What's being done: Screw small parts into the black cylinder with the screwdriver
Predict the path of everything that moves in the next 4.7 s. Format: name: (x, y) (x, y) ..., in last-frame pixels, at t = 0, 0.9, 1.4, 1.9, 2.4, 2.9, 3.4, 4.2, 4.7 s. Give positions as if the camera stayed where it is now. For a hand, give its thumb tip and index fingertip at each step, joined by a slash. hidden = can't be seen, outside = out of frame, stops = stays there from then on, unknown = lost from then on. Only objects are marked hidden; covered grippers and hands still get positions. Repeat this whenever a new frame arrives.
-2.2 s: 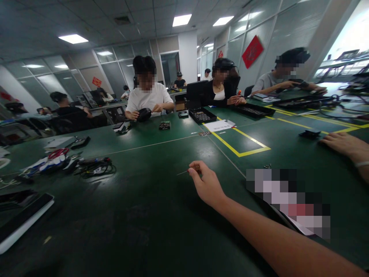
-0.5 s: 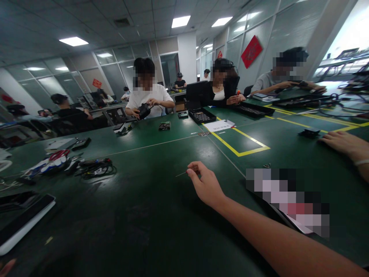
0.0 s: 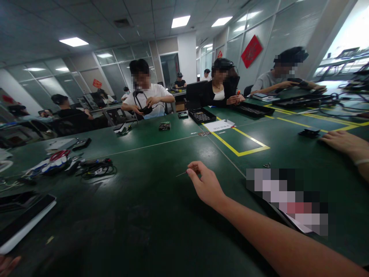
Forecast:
small red-handled screwdriver: (187, 172) (188, 167) (190, 171) (188, 172) (187, 175) (188, 177) (189, 178) (191, 170) (195, 169)
black cylinder with silver rim: hidden (137, 176) (171, 176) stops
right hand: (188, 169)/(186, 168) (190, 167)/(188, 165) (195, 168)/(192, 166) (191, 169)/(189, 168) (192, 171)/(187, 174) (190, 172)/(185, 172) (190, 172)/(185, 170) (196, 164)/(193, 167) (201, 159)/(198, 165)

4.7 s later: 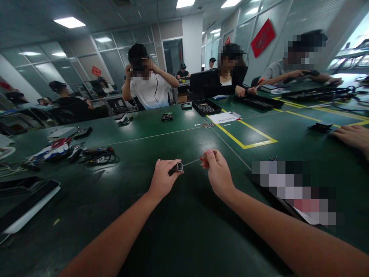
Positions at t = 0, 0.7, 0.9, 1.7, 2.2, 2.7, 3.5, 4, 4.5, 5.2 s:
right hand: (207, 150)/(203, 155) (200, 155)/(197, 158) (200, 156)/(196, 159) (199, 158)/(195, 156) (207, 149)/(204, 156) (200, 154)/(197, 157) (200, 157)/(198, 155) (207, 149)/(203, 155) (200, 152)/(197, 157) (205, 152)/(202, 157)

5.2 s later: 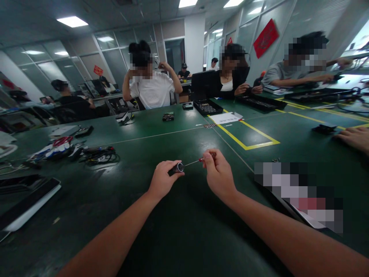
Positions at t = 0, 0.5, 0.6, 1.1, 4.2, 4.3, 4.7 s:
black cylinder with silver rim: (176, 168) (176, 167) (175, 167) (193, 184) hidden hidden hidden
small round metal insert: (180, 167) (202, 187) (202, 187) (205, 187) hidden hidden hidden
left hand: (182, 173)/(182, 162) (182, 172)/(181, 163) (181, 170)/(179, 162) (203, 189)/(199, 185) unknown
right hand: (206, 153)/(203, 158) (206, 152)/(203, 154) (204, 153)/(201, 153) (202, 157)/(199, 151) (197, 160)/(194, 155) stops

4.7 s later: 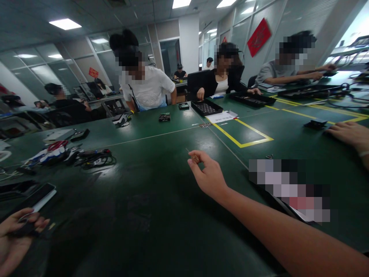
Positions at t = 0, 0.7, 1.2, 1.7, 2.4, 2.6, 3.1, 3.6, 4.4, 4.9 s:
small red-handled screwdriver: (190, 155) (190, 154) (190, 160) (189, 165) (188, 163) (188, 163) (187, 163) (189, 163) (190, 165) (192, 160)
black cylinder with silver rim: hidden (77, 195) (160, 167) (171, 168) stops
right hand: (190, 160)/(188, 156) (189, 162)/(187, 157) (187, 162)/(189, 164) (192, 161)/(190, 157) (190, 162)/(189, 158) (189, 161)/(189, 159) (188, 160)/(192, 162) (190, 162)/(189, 160) (195, 159)/(191, 164) (198, 154)/(196, 156)

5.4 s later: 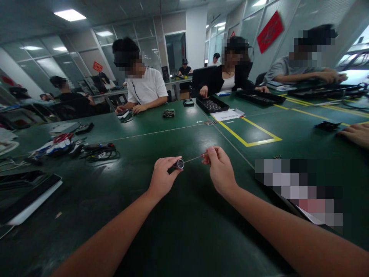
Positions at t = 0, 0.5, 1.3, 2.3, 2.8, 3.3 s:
black cylinder with silver rim: (177, 165) (177, 165) (178, 166) (166, 156) (176, 165) (170, 161)
left hand: (180, 169)/(182, 157) (181, 169)/(182, 157) (180, 170)/(183, 159) (170, 159)/(169, 149) (183, 168)/(184, 165) (179, 164)/(179, 161)
right hand: (209, 147)/(205, 152) (201, 153)/(200, 154) (198, 157)/(197, 159) (202, 153)/(200, 156) stops

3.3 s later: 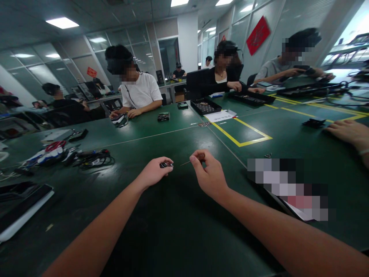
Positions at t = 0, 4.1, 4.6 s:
small red-handled screwdriver: (190, 161) (183, 167) (185, 170)
black cylinder with silver rim: (164, 165) (41, 215) (152, 162)
left hand: (173, 168)/(174, 164) (51, 209)/(53, 193) (155, 169)/(158, 156)
right hand: (192, 157)/(191, 159) (185, 163)/(184, 163) (186, 161)/(189, 167)

